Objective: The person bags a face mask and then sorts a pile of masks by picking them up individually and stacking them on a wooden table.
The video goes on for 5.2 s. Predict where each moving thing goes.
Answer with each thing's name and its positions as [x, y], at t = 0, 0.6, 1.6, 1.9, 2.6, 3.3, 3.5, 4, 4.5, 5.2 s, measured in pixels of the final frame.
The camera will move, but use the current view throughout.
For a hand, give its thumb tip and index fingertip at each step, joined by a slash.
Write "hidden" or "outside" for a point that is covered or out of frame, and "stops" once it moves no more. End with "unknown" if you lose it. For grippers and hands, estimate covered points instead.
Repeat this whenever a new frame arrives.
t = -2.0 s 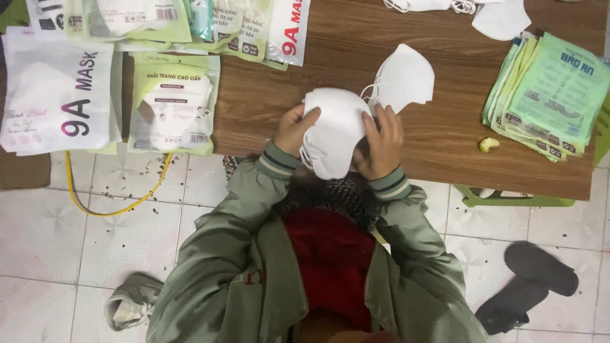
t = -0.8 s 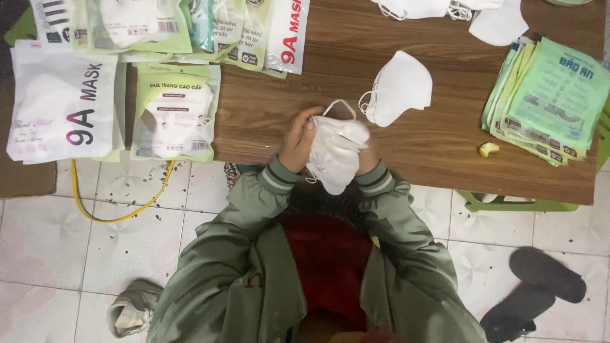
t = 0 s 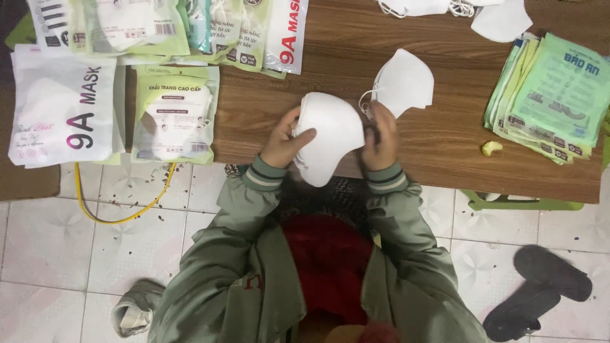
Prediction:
stack of white masks: [329, 135] [342, 131] [330, 123] [330, 124] [330, 125] [327, 117] [328, 114] [359, 145] [386, 134] [367, 92]
left hand: [315, 132]/[308, 108] [321, 115]/[300, 89] [324, 116]/[326, 101] [328, 119]/[326, 102] [328, 118]/[326, 103] [324, 117]/[325, 102] [324, 115]/[324, 102] [331, 109]/[340, 99] [389, 121]/[388, 113] [358, 78]/[360, 61]
right hand: [361, 124]/[369, 105] [353, 135]/[366, 114] [339, 135]/[354, 117] [341, 135]/[356, 117] [342, 136]/[354, 119] [340, 124]/[352, 108] [341, 118]/[352, 103] [368, 139]/[362, 120] [397, 123]/[399, 114] [416, 98]/[431, 70]

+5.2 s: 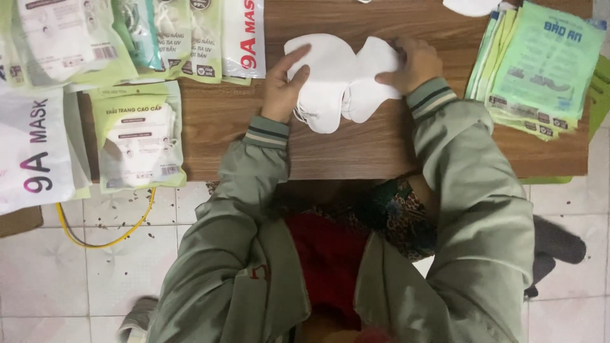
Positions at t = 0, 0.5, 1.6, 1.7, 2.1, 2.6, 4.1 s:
stack of white masks: [320, 81] [319, 82] [332, 94] [333, 94] [329, 86] [321, 96] [328, 90]
white folded face mask: [373, 76] [373, 76] [386, 79] [388, 80] [395, 71] [344, 86] [293, 73]
left hand: [308, 67]/[307, 47] [306, 69]/[312, 61] [321, 71]/[323, 71] [322, 73]/[324, 73] [307, 63]/[308, 49] [310, 60]/[319, 52] [287, 48]/[296, 51]
right hand: [378, 79]/[392, 46] [396, 61]/[402, 55] [386, 70]/[406, 46] [389, 73]/[408, 47] [405, 58]/[413, 52] [353, 73]/[361, 67] outside

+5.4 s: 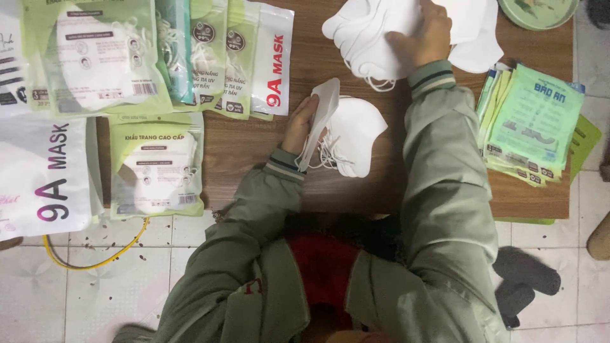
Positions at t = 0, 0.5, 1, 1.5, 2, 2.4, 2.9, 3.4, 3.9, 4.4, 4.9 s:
stack of white masks: [355, 135] [355, 135] [351, 132] [421, 119] stops
white folded face mask: [320, 116] [322, 118] [309, 121] [308, 110] [306, 111] [307, 109] [307, 109] [299, 105] [298, 105] [302, 106] [306, 108]
loose pile of white masks: [374, 36] [357, 49] [366, 62] [366, 62] [366, 62] [373, 46] [361, 66] [343, 99] [336, 90] [335, 99] [341, 106]
left hand: [316, 96]/[322, 94] [318, 97]/[326, 98] [311, 96]/[313, 104] [304, 89]/[311, 93] [303, 89]/[310, 89] [304, 87]/[310, 89] [304, 85]/[312, 102] [296, 87]/[295, 96] [294, 85]/[296, 97] [297, 85]/[305, 91] [303, 87]/[307, 99]
right hand: [390, 33]/outside [357, 55]/[390, 10] [328, 161]/[324, 129] [388, 134]/[392, 121] [310, 64]/[342, 27] [344, 37]/[344, 32] [385, 48]/[405, 36] [375, 85]/[374, 78] [341, 77]/[370, 59] [335, 84]/[357, 64] [338, 88]/[356, 69]

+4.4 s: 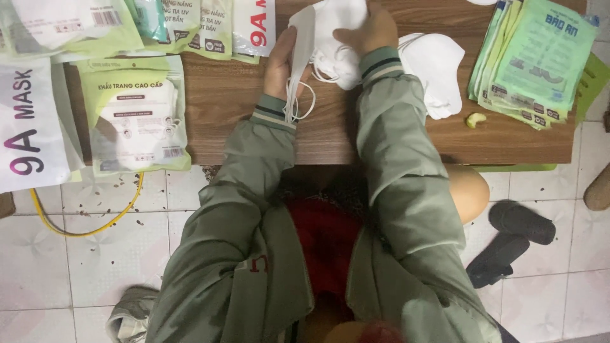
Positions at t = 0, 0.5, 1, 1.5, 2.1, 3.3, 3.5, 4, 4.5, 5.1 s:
white folded face mask: [300, 55] [305, 56] [332, 69] [337, 78] [338, 79] hidden hidden hidden hidden hidden
loose pile of white masks: [338, 40] [348, 49] [433, 67] stops
white folded face mask: hidden hidden [340, 3] [340, 3] [340, 3] [340, 3] [340, 3] [340, 3] outside [367, 58]
left hand: [293, 30]/[303, 36] [301, 31]/[306, 45] [311, 37]/[314, 36] [318, 45]/[325, 47] [322, 47]/[327, 41] [310, 40]/[326, 40] [324, 53]/[313, 24] [316, 53]/[325, 43] [318, 52]/[328, 44] [330, 58]/[330, 43]
right hand: [335, 32]/[359, 8] [339, 36]/[358, 12] [431, 59]/[468, 32] [427, 68]/outside [448, 24]/[453, 17] [367, 58]/[367, 57] [362, 58]/[366, 56] [358, 18]/[353, 6] [354, 2]/outside [393, 43]/[393, 28]

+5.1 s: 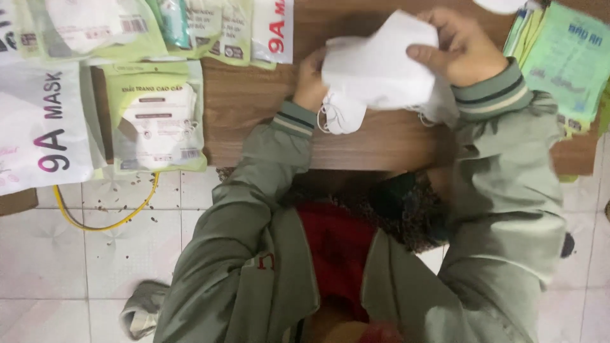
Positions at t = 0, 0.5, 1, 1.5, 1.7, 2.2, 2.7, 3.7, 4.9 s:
white folded face mask: [383, 65] [375, 102] [374, 92] [378, 105] [384, 105] [374, 101] [367, 84] [365, 84] hidden
left hand: [345, 63]/[345, 48] [357, 61]/[369, 64] [354, 60]/[364, 59] [350, 53]/[364, 64] [353, 56]/[367, 66] [361, 70]/[365, 68] [345, 54]/[350, 48] [343, 51]/[351, 55] [342, 48]/[351, 46]
right hand: [410, 50]/[411, 34] [378, 77]/[385, 72] [404, 56]/[390, 42] [404, 81]/[401, 78] [391, 87]/[395, 85] [387, 70]/[394, 70] [444, 68]/[470, 34] [465, 34]/[474, 12] [441, 58]/[459, 34]

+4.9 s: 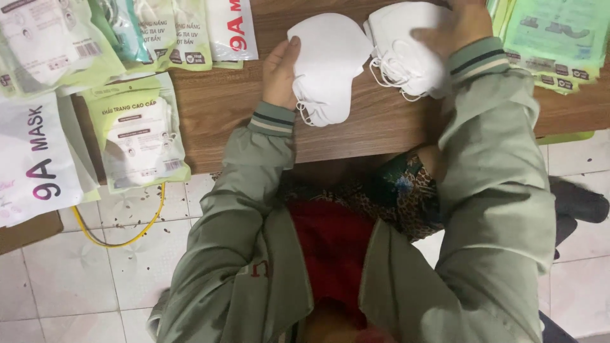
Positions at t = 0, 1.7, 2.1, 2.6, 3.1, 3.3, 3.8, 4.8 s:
white folded face mask: hidden [406, 30] [338, 57] [332, 62] [331, 61] [330, 61] [328, 63] hidden
white folded face mask: hidden hidden hidden [403, 40] [403, 40] [403, 36] [404, 31] [332, 68]
left hand: [297, 40]/[308, 36] [310, 46]/[293, 16] [302, 41]/[310, 37] [300, 39]/[311, 38] [298, 37]/[309, 39] [297, 37]/[307, 39] [299, 37]/[308, 37] [304, 45]/[313, 42]
right hand: [412, 30]/[428, 1] outside [359, 24]/[375, 29] [405, 12]/outside [410, 35]/[423, 5] [414, 30]/outside outside [352, 39]/[357, 38]

